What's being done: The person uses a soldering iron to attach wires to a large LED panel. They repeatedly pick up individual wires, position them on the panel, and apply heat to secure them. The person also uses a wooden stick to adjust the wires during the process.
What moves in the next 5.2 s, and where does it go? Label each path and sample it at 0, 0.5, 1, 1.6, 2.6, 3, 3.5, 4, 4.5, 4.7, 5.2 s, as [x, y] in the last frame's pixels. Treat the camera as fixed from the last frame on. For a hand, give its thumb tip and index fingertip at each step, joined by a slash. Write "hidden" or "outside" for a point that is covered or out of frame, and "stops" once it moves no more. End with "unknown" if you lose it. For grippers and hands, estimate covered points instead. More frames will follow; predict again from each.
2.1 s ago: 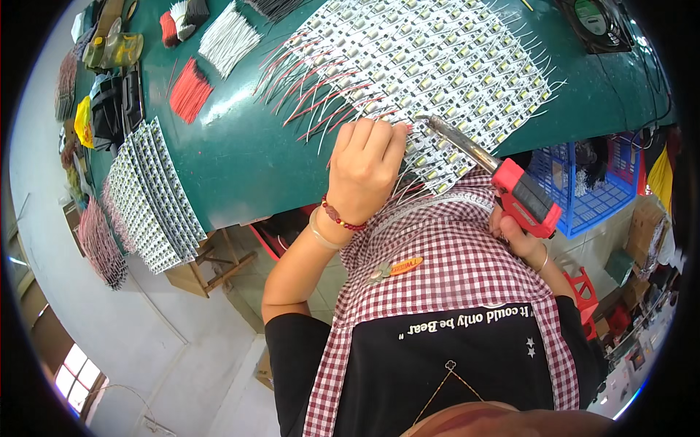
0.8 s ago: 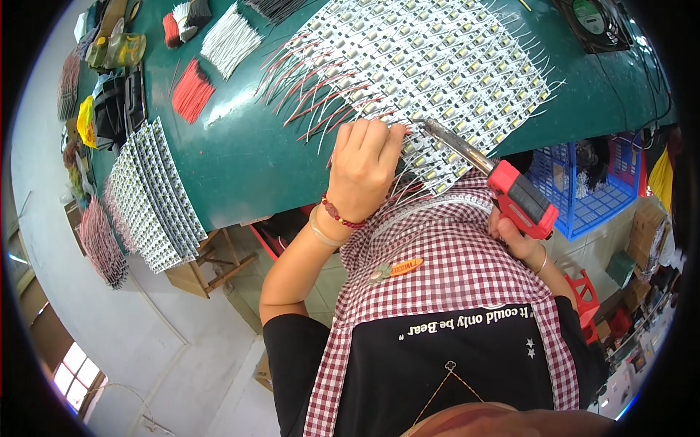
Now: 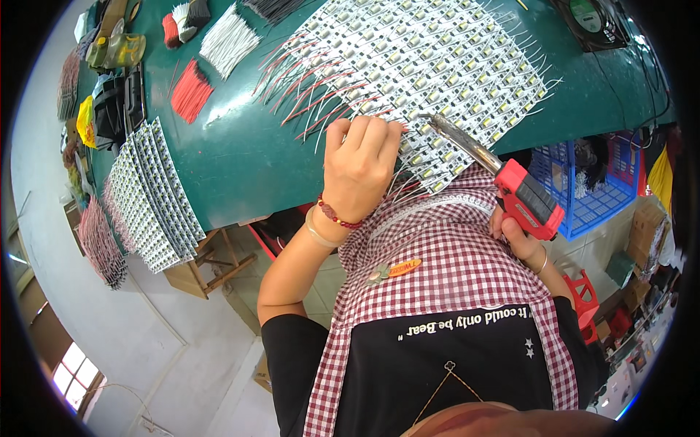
red soldering gun: [512, 178] [515, 180] [505, 189] [511, 190] [512, 200] [515, 201] [508, 199] [513, 199] [516, 193] [513, 198] [504, 199]
small bunch of red wires: [405, 130] [401, 152] [416, 143] [415, 142] [423, 149] stops
left hand: [389, 136]/[398, 127] [375, 159]/[390, 149] [399, 151]/[410, 139] [401, 151]/[410, 138] [408, 161]/[421, 151] [411, 160]/[421, 151] [409, 162]/[420, 151] [410, 162]/[418, 153] [395, 158]/[413, 151] [402, 164]/[418, 152] [405, 160]/[419, 152]
right hand: [497, 221]/[494, 224] [504, 227]/[493, 222] [493, 232]/[493, 229] [497, 232]/[496, 233] [499, 242]/[498, 239] [498, 241]/[498, 239] [496, 242]/[495, 236] [498, 242]/[498, 239] [501, 232]/[497, 235] [498, 238]/[497, 237] [493, 238]/[494, 234]

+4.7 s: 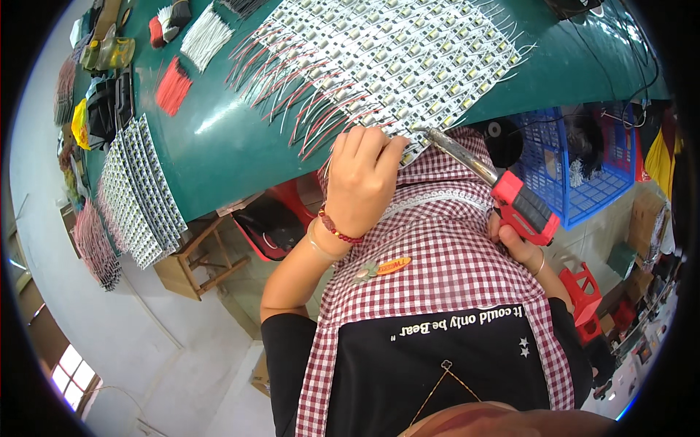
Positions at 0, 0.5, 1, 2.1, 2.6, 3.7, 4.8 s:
red soldering gun: [507, 189] [499, 190] [510, 192] [503, 201] [500, 196] [561, 131] [529, 41]
large white LED panel: [389, 52] [389, 52] [389, 52] [389, 52] [389, 52] [389, 52] [374, 37]
left hand: [387, 153]/[402, 139] [390, 148]/[404, 139] [392, 150]/[404, 142] [396, 156]/[409, 145] [392, 155]/[397, 137] [361, 162]/[374, 152] [277, 10]/[275, 4]
right hand: [493, 231]/[493, 231] [488, 231]/[489, 227] [493, 234]/[493, 233] [492, 240]/[492, 235] [488, 237]/[488, 231] [559, 172]/[530, 140] [538, 72]/[503, 58]

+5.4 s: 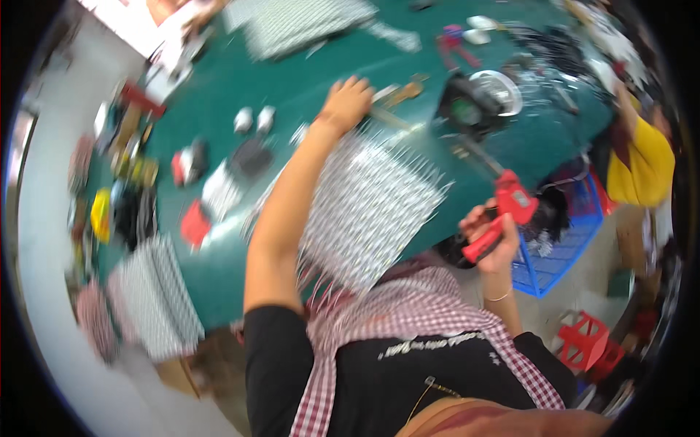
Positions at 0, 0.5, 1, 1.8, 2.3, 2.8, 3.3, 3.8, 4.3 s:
red soldering gun: [511, 193] [471, 178] [472, 176] [478, 176] [467, 175] stops
large white LED panel: [363, 208] [345, 213] [350, 209] stops
thin wooden stick: [392, 118] [356, 205] [381, 263] [389, 263] [387, 262] [393, 278] [389, 281] [390, 280] [385, 288]
left hand: [365, 104]/[368, 99] [309, 207]/[314, 207] [339, 256]/[340, 255] [348, 257]/[352, 255] [346, 256]/[350, 253] [344, 271]/[350, 267] [339, 272]/[346, 268] [340, 272]/[344, 269] [338, 280]/[344, 276]
right hand: [511, 214]/[491, 204] [471, 197]/[453, 191] [470, 195]/[453, 190] [475, 194]/[460, 191] [465, 194]/[450, 190] [462, 193]/[446, 188] [462, 191]/[446, 186] stops

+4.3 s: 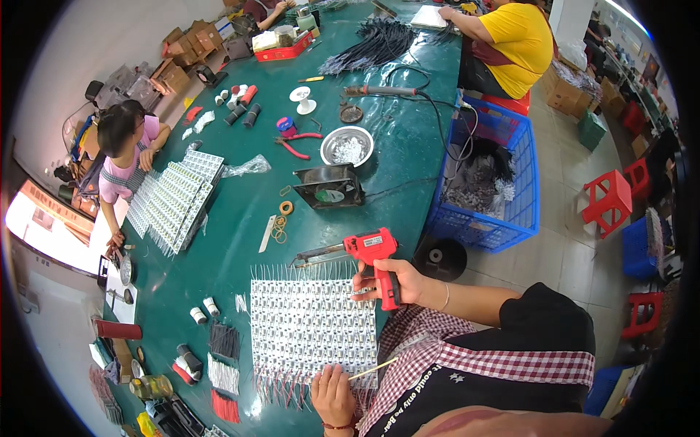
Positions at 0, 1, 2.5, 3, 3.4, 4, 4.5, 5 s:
red soldering gun: [365, 246] [368, 242] [369, 244] [372, 238] [371, 239] [373, 236] stops
thin wooden stick: [367, 371] hidden [279, 345] [256, 341] [241, 337] [242, 342] [245, 339] [257, 332]
left hand: [343, 380]/[345, 376] [299, 385]/[291, 371] [267, 362]/[265, 356] [256, 367]/[256, 355] [228, 346]/[230, 342] [227, 350]/[229, 346] [231, 343]/[234, 341] [242, 336]/[245, 334]
right hand: [377, 262]/[364, 268] [380, 257]/[365, 265] [383, 255]/[366, 264] [384, 249]/[367, 258] [387, 248]/[370, 257] [390, 247]/[376, 253] stops

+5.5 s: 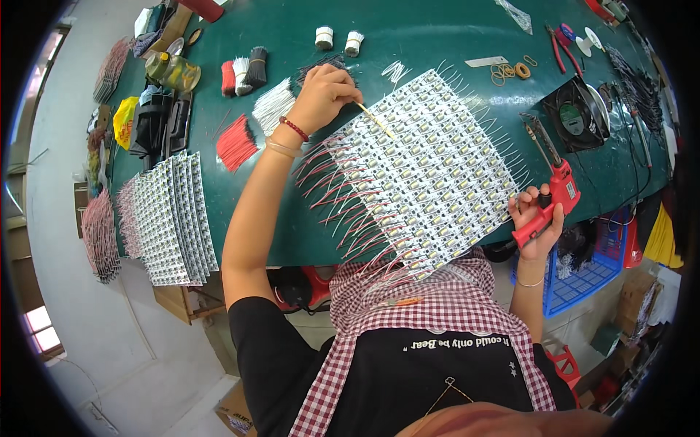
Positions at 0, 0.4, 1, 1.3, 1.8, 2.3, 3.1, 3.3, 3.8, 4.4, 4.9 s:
thin wooden stick: [371, 115] [380, 124] [385, 131] [388, 137] [368, 146] [367, 131] [396, 145] [398, 147] [413, 165] [424, 186] [392, 205]
left hand: [351, 100]/[358, 101] [361, 107]/[368, 107] [370, 111]/[376, 113] [368, 115]/[378, 119] [346, 121]/[359, 126] [334, 108]/[349, 111] [372, 126]/[384, 130] [376, 128]/[389, 132] [393, 144]/[405, 151] [407, 164]/[414, 169] [376, 174]/[390, 184]

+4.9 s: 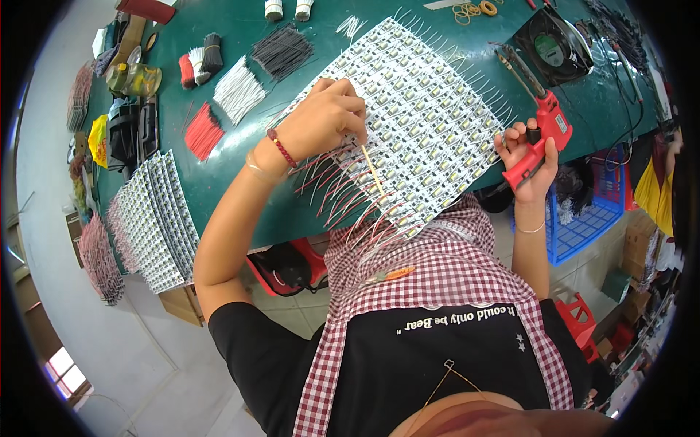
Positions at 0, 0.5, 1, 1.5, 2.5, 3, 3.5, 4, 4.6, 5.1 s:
thin wooden stick: [369, 162] [403, 136] [405, 145] [417, 155] [429, 170] [433, 176] [438, 178] [436, 182] [399, 202] [377, 23]
left hand: [347, 132]/[363, 140] [364, 114]/[388, 118] [370, 124]/[392, 129] [382, 131]/[402, 136] [400, 143]/[416, 150] [404, 149]/[421, 157] [402, 155]/[425, 162] [403, 154]/[423, 164] [384, 163]/[401, 178] [342, 29]/[349, 23]

